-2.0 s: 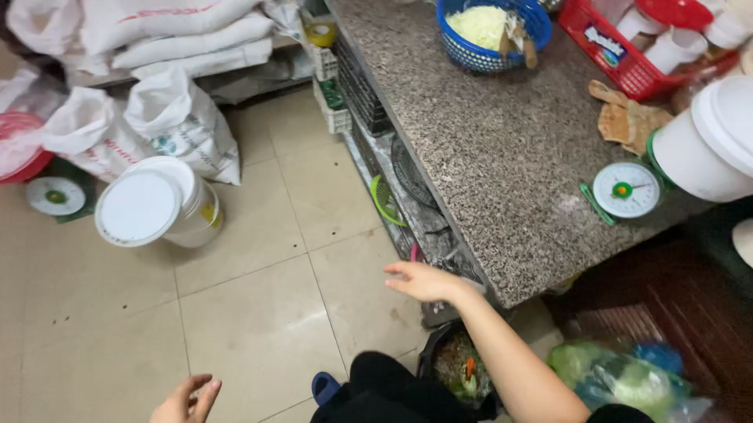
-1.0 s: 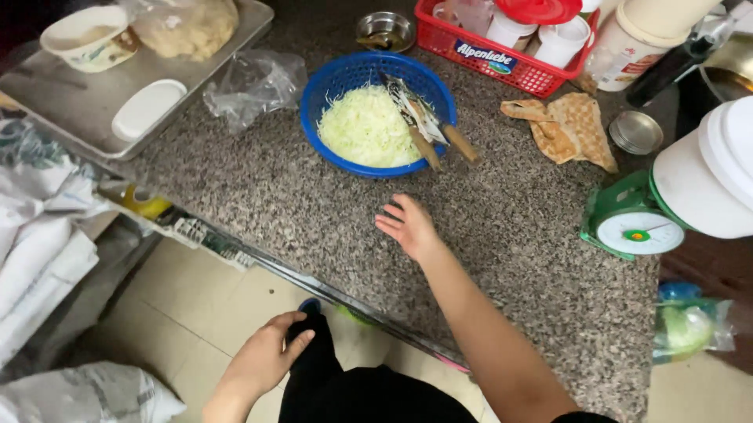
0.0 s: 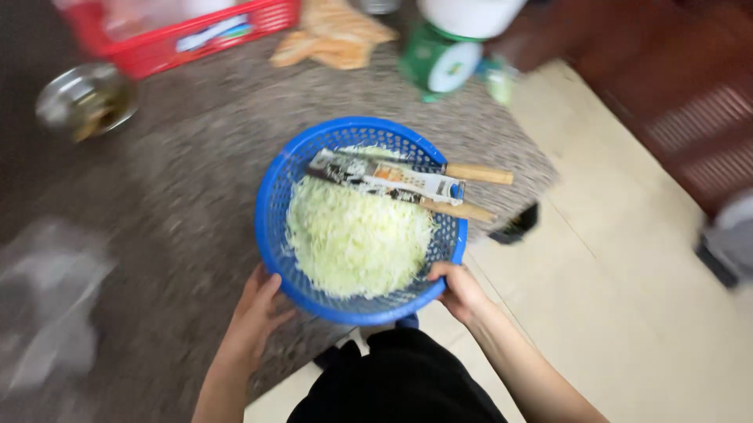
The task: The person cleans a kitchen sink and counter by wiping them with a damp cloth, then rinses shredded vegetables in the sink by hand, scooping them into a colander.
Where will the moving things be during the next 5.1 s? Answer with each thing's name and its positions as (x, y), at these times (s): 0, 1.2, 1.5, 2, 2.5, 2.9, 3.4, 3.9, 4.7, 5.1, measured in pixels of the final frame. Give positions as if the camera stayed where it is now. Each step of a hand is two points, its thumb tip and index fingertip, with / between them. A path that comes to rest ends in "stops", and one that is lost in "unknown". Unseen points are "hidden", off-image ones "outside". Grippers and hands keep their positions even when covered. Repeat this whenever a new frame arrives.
blue colander of shredded cabbage: (361, 221) outside outside outside outside outside (551, 385) stops
left hand: (276, 273)/(266, 265) outside outside outside outside outside outside outside outside outside
right hand: (431, 276)/(434, 273) outside outside outside outside outside outside outside outside outside

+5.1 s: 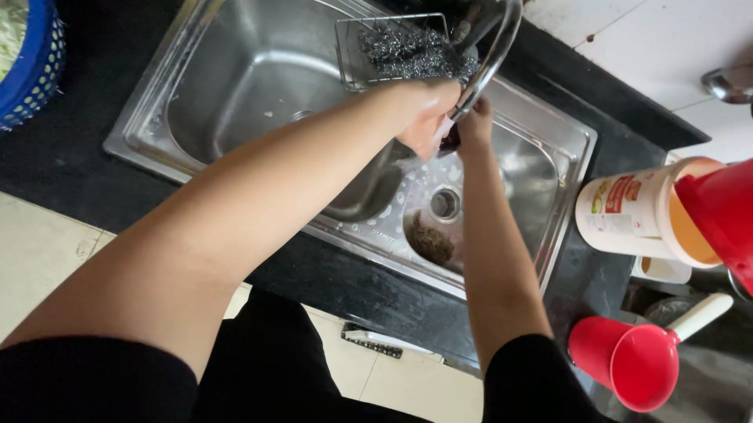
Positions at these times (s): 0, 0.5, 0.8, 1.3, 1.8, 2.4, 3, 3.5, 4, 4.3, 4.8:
dark purple cloth: (449, 139) (430, 168) (428, 168) (381, 214) (340, 229) (382, 175) (397, 176) (346, 134) (301, 205) (226, 215) (155, 151)
curved chrome faucet: (500, 41) (500, 41) (500, 41) (500, 41) (500, 41) (500, 41) (485, 57) (475, 47) stops
left hand: (469, 98)/(468, 130) (481, 106)/(468, 132) (448, 119)/(441, 133) (355, 156)/(362, 162) (170, 209)/(196, 205) (271, 185)/(278, 178) (478, 100)/(467, 98) (337, 77)/(342, 68) (96, 212)/(73, 190) (110, 216)/(79, 179) (103, 209)/(70, 174)
right hand: (457, 96)/(457, 92) (451, 127)/(434, 127) (441, 143)/(434, 140) (387, 218)/(390, 202) (342, 236)/(342, 219) (404, 150)/(385, 156) (421, 143)/(404, 143) (353, 123)/(374, 127) (321, 221)/(322, 197) (227, 229)/(231, 222) (156, 150)/(163, 143)

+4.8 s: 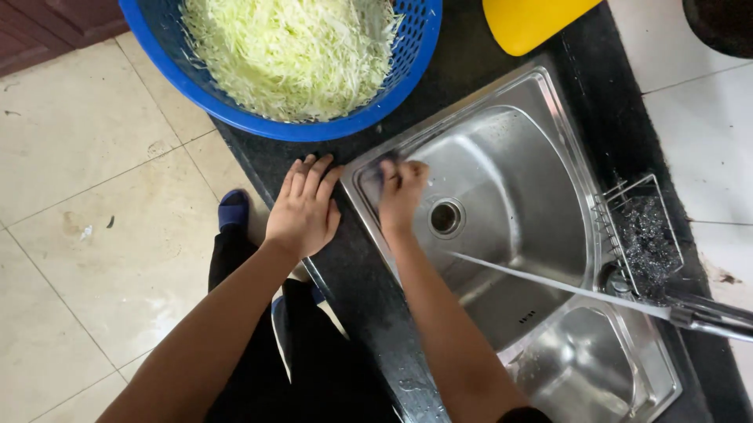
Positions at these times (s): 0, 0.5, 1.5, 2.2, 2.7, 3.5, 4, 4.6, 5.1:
dark purple cloth: (382, 172) (521, 194) (526, 249) (482, 268) (505, 242) (558, 239) (573, 166) (474, 104) (419, 240)
left hand: (334, 204)/(338, 165) (346, 197)/(345, 149) (530, 227)/(549, 243) (492, 220)/(477, 216) (524, 222)/(518, 211) (370, 184)/(383, 151) (380, 184)/(382, 152) (379, 192)/(381, 151) (370, 194)/(385, 148)
right hand: (380, 168)/(386, 165) (535, 213)/(528, 205) (528, 255)/(534, 247) (513, 254)/(516, 245) (535, 266)/(521, 262) (577, 261)/(590, 265) (533, 157)/(565, 139) (445, 126)/(453, 104) (446, 238)/(440, 220)

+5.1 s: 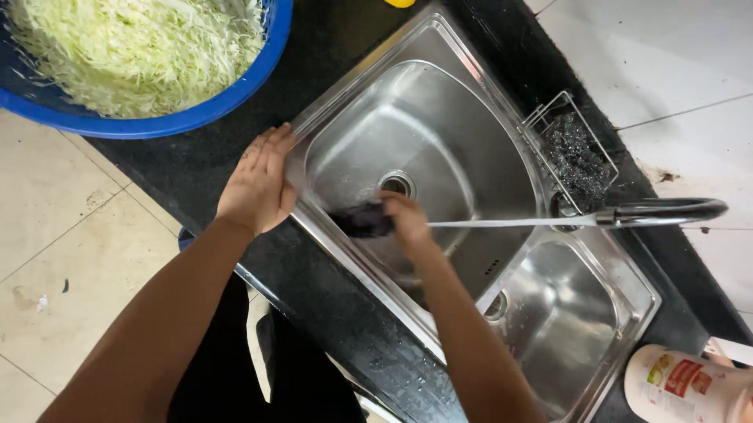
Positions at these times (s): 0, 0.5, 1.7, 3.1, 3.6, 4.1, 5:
dark purple cloth: (362, 220) (421, 213) (359, 87) (436, 198) (467, 180) (500, 175) (416, 80)
left hand: (289, 184)/(289, 134) (287, 182)/(286, 133) (292, 183)/(285, 132) (291, 188)/(283, 137) (296, 181)/(285, 133) (301, 174)/(293, 126) (296, 170)/(286, 119)
right hand: (387, 211)/(379, 195) (457, 202)/(448, 195) (380, 71)/(384, 76) (461, 202)/(457, 200) (479, 175)/(486, 192) (506, 171)/(500, 163) (452, 94)/(441, 91)

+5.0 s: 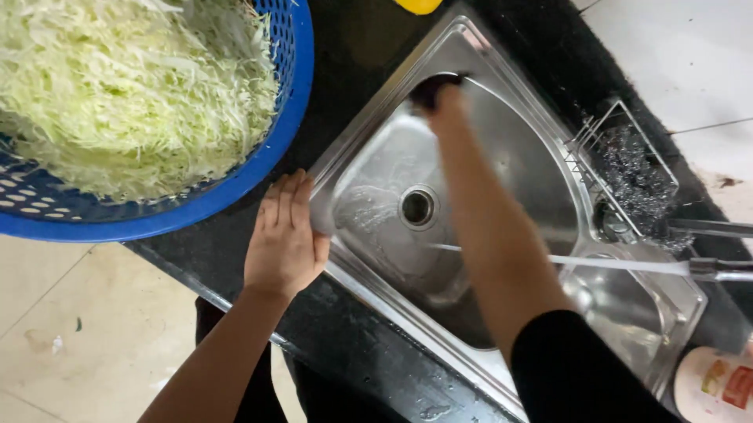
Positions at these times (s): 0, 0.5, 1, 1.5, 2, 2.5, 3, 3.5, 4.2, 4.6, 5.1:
dark purple cloth: (432, 90) (352, 244) (447, 246) (479, 201) (441, 304) (450, 283) (434, 226) (443, 262) (517, 289) (585, 271) (591, 250)
left hand: (321, 229)/(307, 177) (311, 233)/(296, 178) (303, 234)/(294, 185) (306, 233)/(298, 185) (304, 235)/(295, 186) (305, 237)/(295, 189) (304, 236)/(294, 188) (299, 237)/(292, 190) (303, 233)/(297, 187) (301, 231)/(291, 188) (301, 235)/(293, 192)
right hand: (472, 104)/(459, 100) (359, 249)/(355, 252) (469, 222)/(445, 232) (484, 239)/(482, 226) (458, 311)/(444, 306) (459, 286)/(456, 281) (449, 221)/(443, 222) (461, 247)/(440, 238) (547, 263)/(532, 261) (627, 247)/(621, 239) (622, 234)/(601, 229)

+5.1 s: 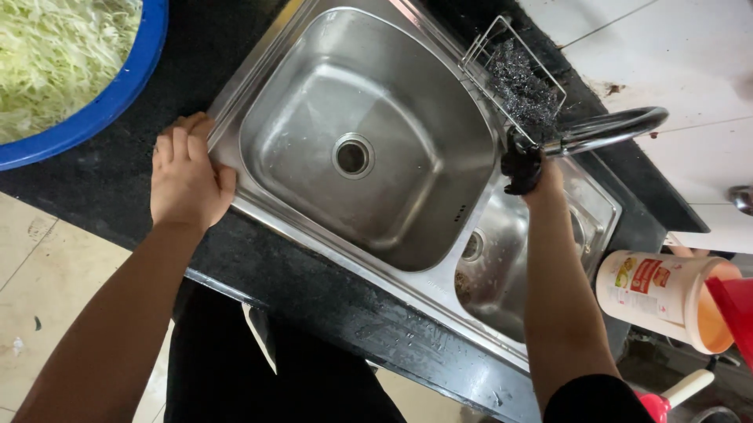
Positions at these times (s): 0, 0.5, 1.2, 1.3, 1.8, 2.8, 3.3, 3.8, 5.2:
dark purple cloth: (521, 166) (426, 198) (397, 211) (405, 193) (379, 110) (329, 107) (380, 128) (358, 221) (476, 248)
left hand: (223, 165)/(204, 120) (225, 170)/(204, 123) (226, 168)/(205, 123) (229, 168)/(207, 122) (238, 165)/(214, 123) (237, 165)/(216, 121) (236, 167)/(216, 123) (237, 166)/(217, 121) (238, 162)/(222, 118)
right hand: (545, 145)/(528, 144) (441, 181)/(433, 180) (389, 191)/(412, 181) (392, 180)/(414, 165) (372, 123)/(369, 88) (328, 112)/(313, 99) (392, 146)/(372, 139) (367, 215)/(350, 204) (508, 244)/(484, 222)

